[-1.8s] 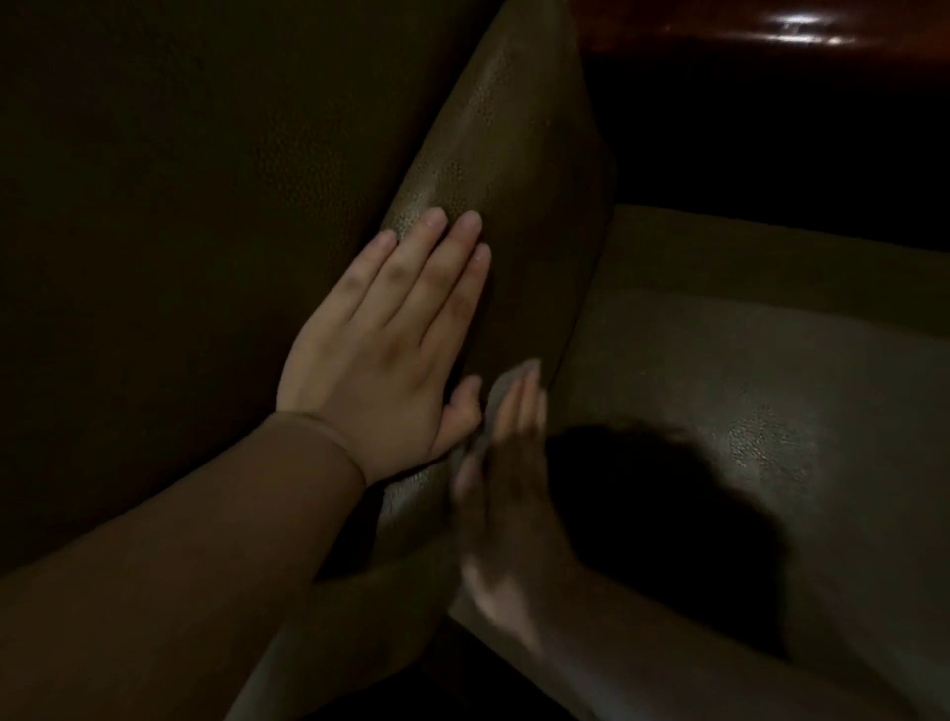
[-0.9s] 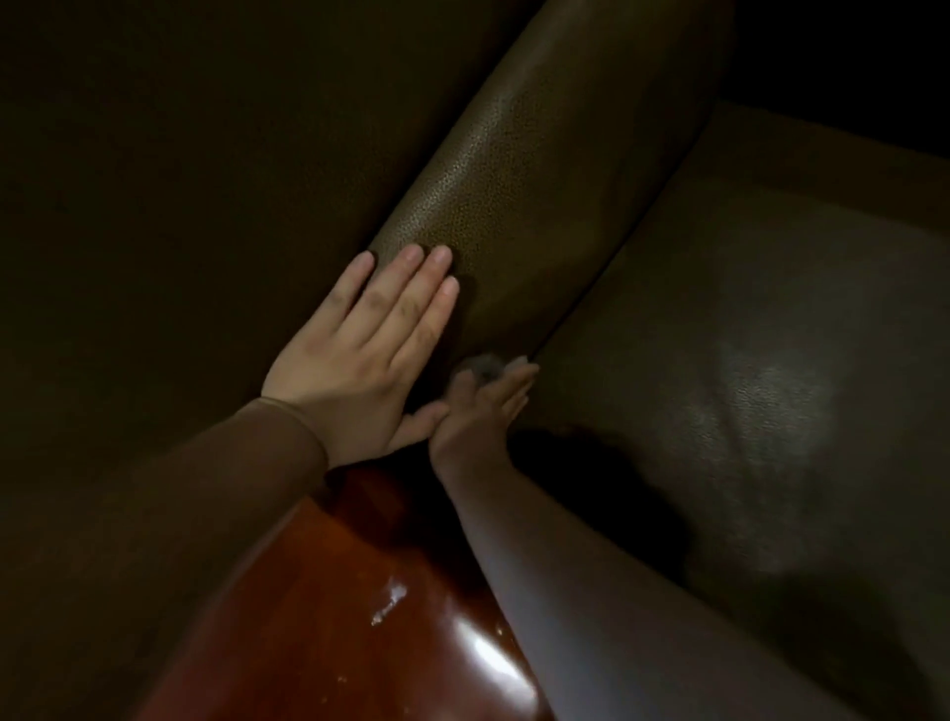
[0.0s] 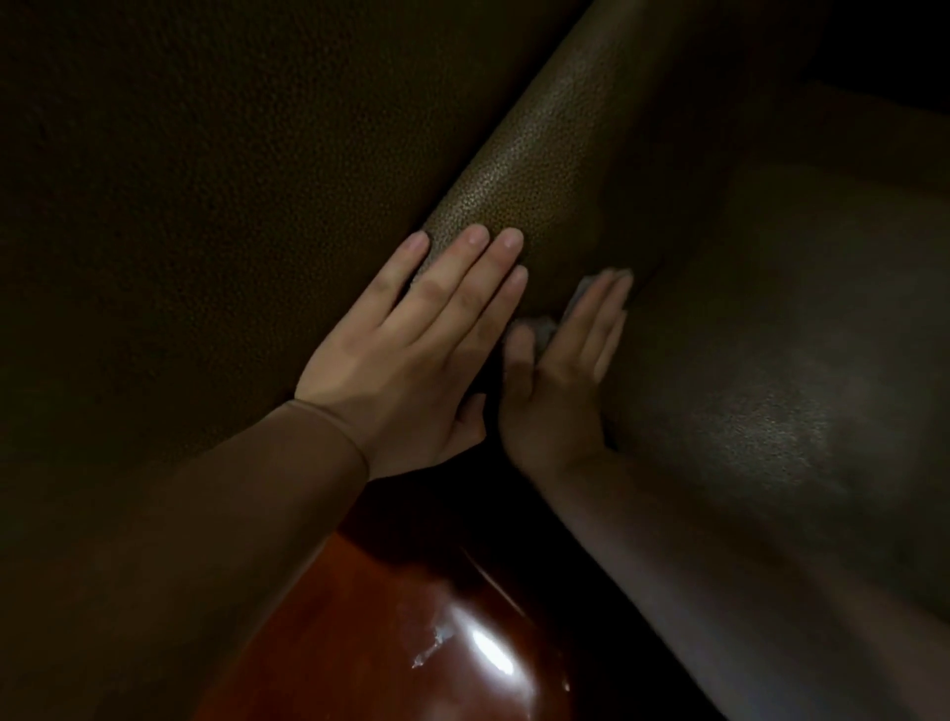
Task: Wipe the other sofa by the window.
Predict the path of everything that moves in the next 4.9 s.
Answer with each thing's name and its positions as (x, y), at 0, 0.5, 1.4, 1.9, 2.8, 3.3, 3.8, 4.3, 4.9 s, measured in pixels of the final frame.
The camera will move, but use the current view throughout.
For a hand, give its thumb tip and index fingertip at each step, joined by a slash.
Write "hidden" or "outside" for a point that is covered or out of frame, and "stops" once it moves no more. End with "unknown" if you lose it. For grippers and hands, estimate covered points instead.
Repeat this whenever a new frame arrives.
small grey cleaning cloth: (552, 323) (589, 43) outside hidden hidden hidden hidden hidden hidden
left hand: (481, 370)/(504, 246) (490, 386)/(507, 258) outside unknown
right hand: (525, 323)/(605, 275) (591, 71)/(598, 4) outside unknown

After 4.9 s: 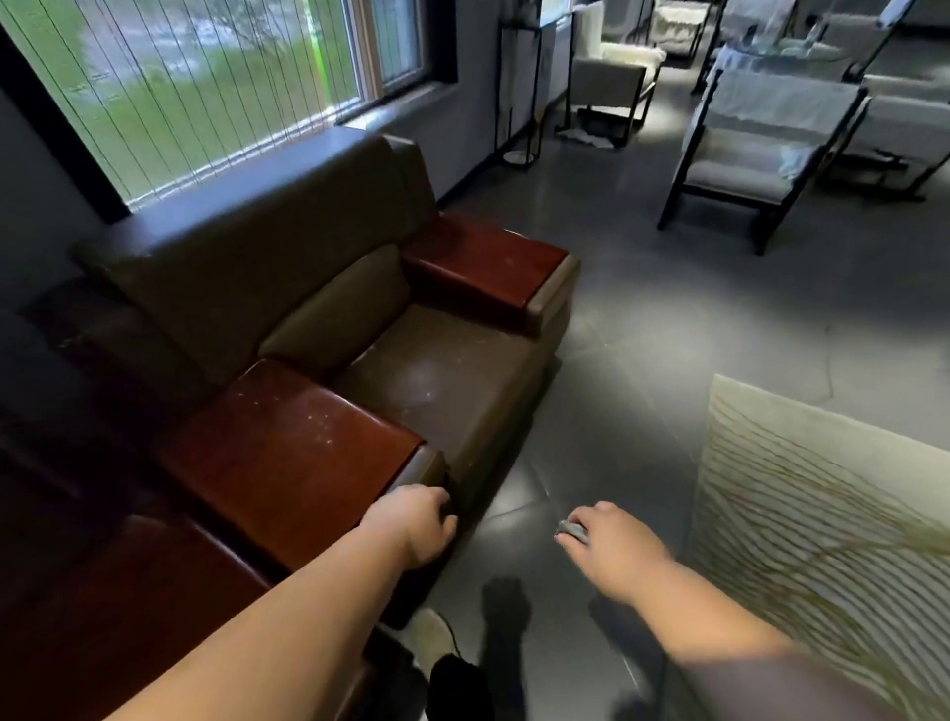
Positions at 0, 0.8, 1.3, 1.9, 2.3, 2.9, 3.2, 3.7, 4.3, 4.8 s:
small grey cleaning cloth: (573, 531) (475, 402) (438, 414) (424, 419) (416, 412) (443, 430) (407, 396) (399, 396) (385, 397) (375, 393)
left hand: (454, 519)/(447, 505) (401, 408)/(387, 402) (406, 416)/(374, 406) (407, 424)/(376, 410) (405, 424)/(375, 410) (407, 424)/(376, 410) (404, 424)/(372, 409) (403, 424)/(366, 415) (335, 382)/(305, 375) (336, 384)/(302, 378)
right hand: (557, 533)/(570, 537) (464, 403)/(473, 407) (432, 429)/(424, 418) (424, 437)/(420, 438) (411, 430)/(401, 429) (451, 452)/(434, 452) (400, 417)/(387, 407) (399, 418)/(384, 413) (389, 417)/(368, 413) (379, 416)/(357, 414)

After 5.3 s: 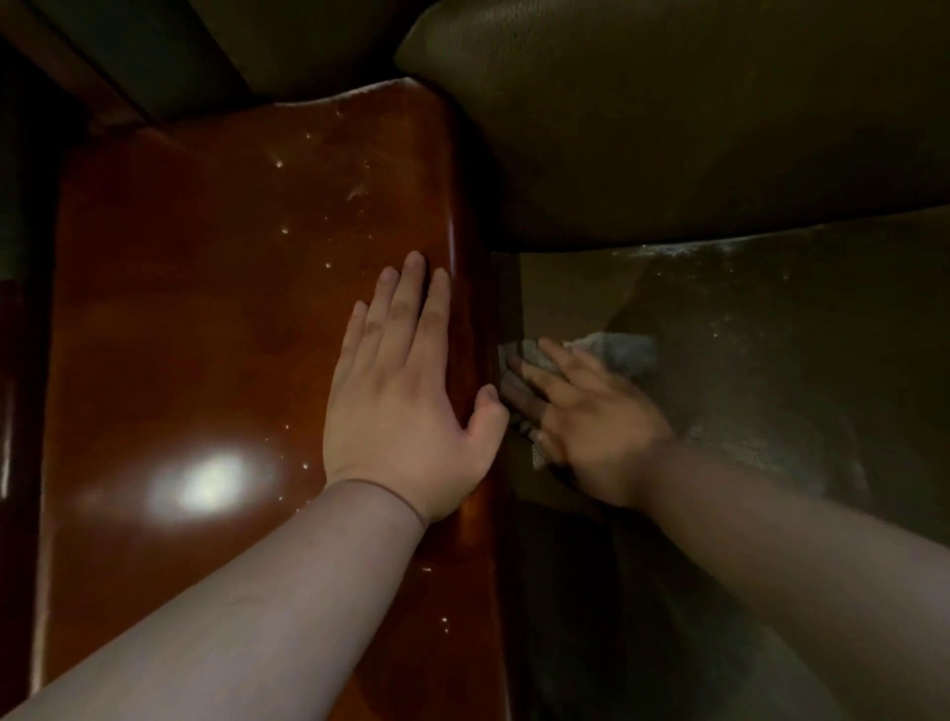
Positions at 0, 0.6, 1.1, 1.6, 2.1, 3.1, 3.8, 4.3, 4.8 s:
small grey cleaning cloth: (579, 361) (637, 307) (566, 328) (585, 293) (672, 274) (789, 259) (782, 265) (834, 286) (925, 224)
left hand: (488, 380)/(428, 269) (489, 380)/(434, 268) (486, 381)/(430, 267) (484, 377)/(429, 268) (486, 378)/(433, 267) (664, 301)/(628, 249) (675, 312)/(632, 260) (673, 300)/(629, 263) (835, 300)/(818, 235)
right hand: (533, 431)/(502, 372) (561, 338)/(568, 277) (514, 373)/(507, 323) (584, 328)/(588, 279) (670, 291)/(686, 247) (813, 278)/(808, 234) (786, 306)/(793, 237) (865, 321)/(842, 263) outside

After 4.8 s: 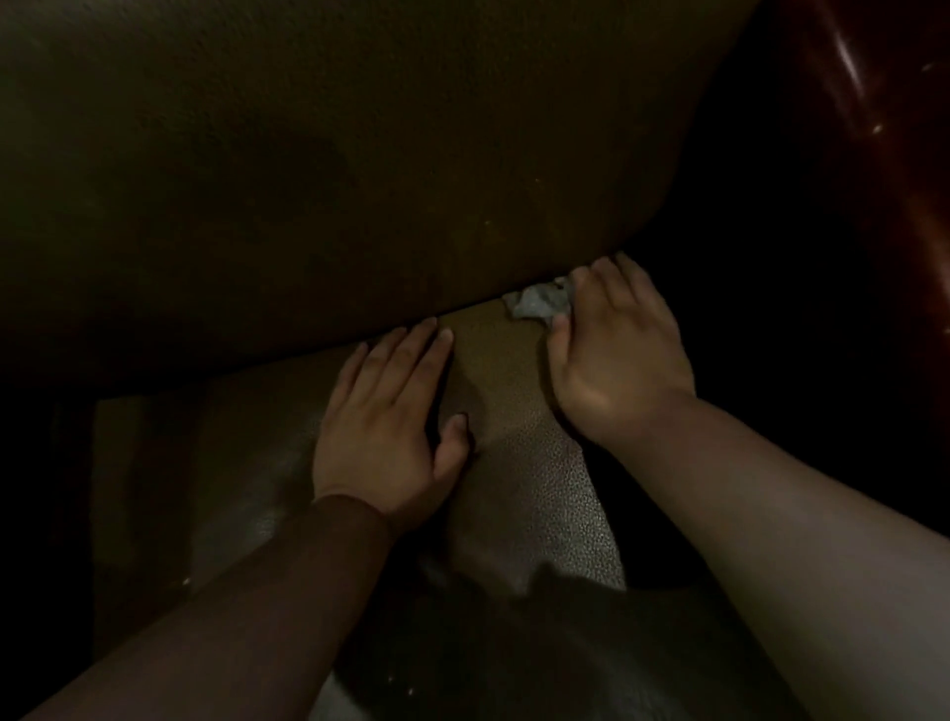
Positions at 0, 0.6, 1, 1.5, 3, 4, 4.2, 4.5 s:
small grey cleaning cloth: (545, 302) (617, 375) (536, 365) (517, 411) (370, 471) (263, 649) outside outside
left hand: (457, 407)/(438, 329) (461, 410)/(440, 330) (460, 411)/(441, 334) (456, 412)/(434, 333) outside/(176, 635) outside/(177, 649) outside/(241, 643) (363, 658)/(341, 547)
right hand: (558, 311)/(582, 266) (621, 409)/(662, 351) (538, 403)/(551, 332) (542, 449)/(532, 373) (362, 495)/(386, 413) (300, 710)/(266, 618) outside/(369, 699) outside

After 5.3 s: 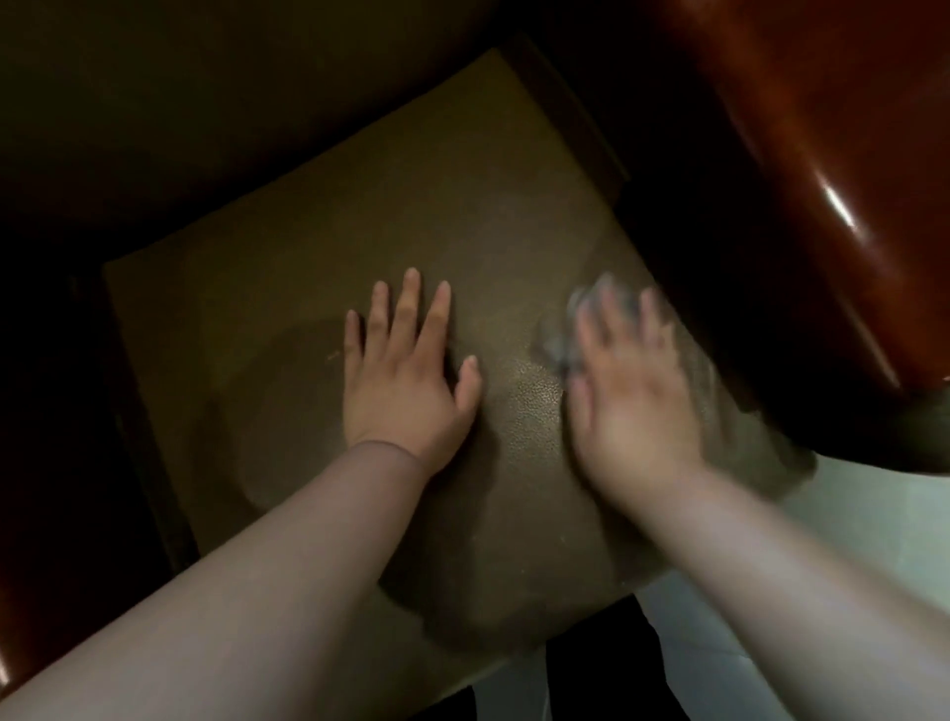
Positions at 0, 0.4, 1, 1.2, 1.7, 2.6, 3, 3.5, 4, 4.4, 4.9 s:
small grey cleaning cloth: (576, 324) (632, 304) (532, 483) (712, 413) (639, 430) (374, 469) (347, 436) (233, 379) (215, 431) (175, 393) (146, 528)
left hand: (472, 354)/(439, 280) (497, 350)/(445, 288) (500, 377)/(467, 295) (480, 406)/(471, 324) (415, 484)/(393, 408) (317, 675)/(271, 609) (271, 662)/(249, 596) (12, 672)/outside outside (2, 668)/outside (2, 669)/outside
right hand: (577, 377)/(593, 305) (618, 342)/(653, 273) (551, 531)/(544, 453) (703, 448)/(752, 397) (603, 472)/(659, 409) (378, 525)/(374, 439) (355, 470)/(341, 394) (219, 429)/(231, 353) (231, 479)/(214, 415) (176, 445)/(157, 377) (156, 537)/(139, 492)

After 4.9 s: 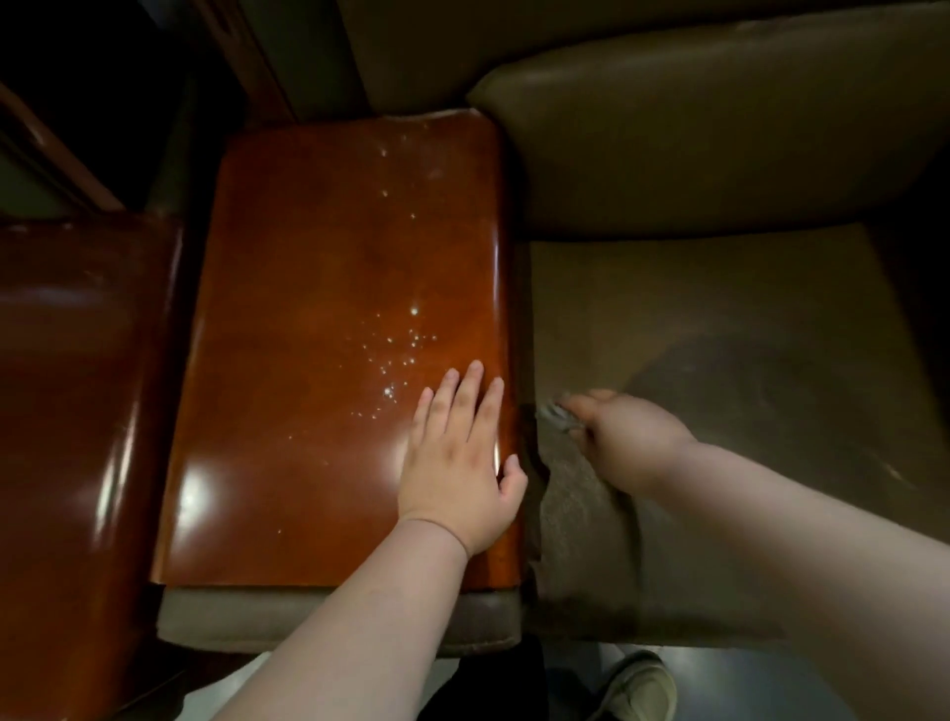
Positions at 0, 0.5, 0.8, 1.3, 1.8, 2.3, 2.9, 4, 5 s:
small grey cleaning cloth: (558, 416) (585, 316) outside hidden hidden hidden outside outside outside
left hand: (518, 451)/(495, 376) (430, 346)/(430, 289) (383, 26)/outside unknown
right hand: (574, 425)/(556, 393) (611, 344)/(591, 312) (829, 13)/(740, 8) unknown

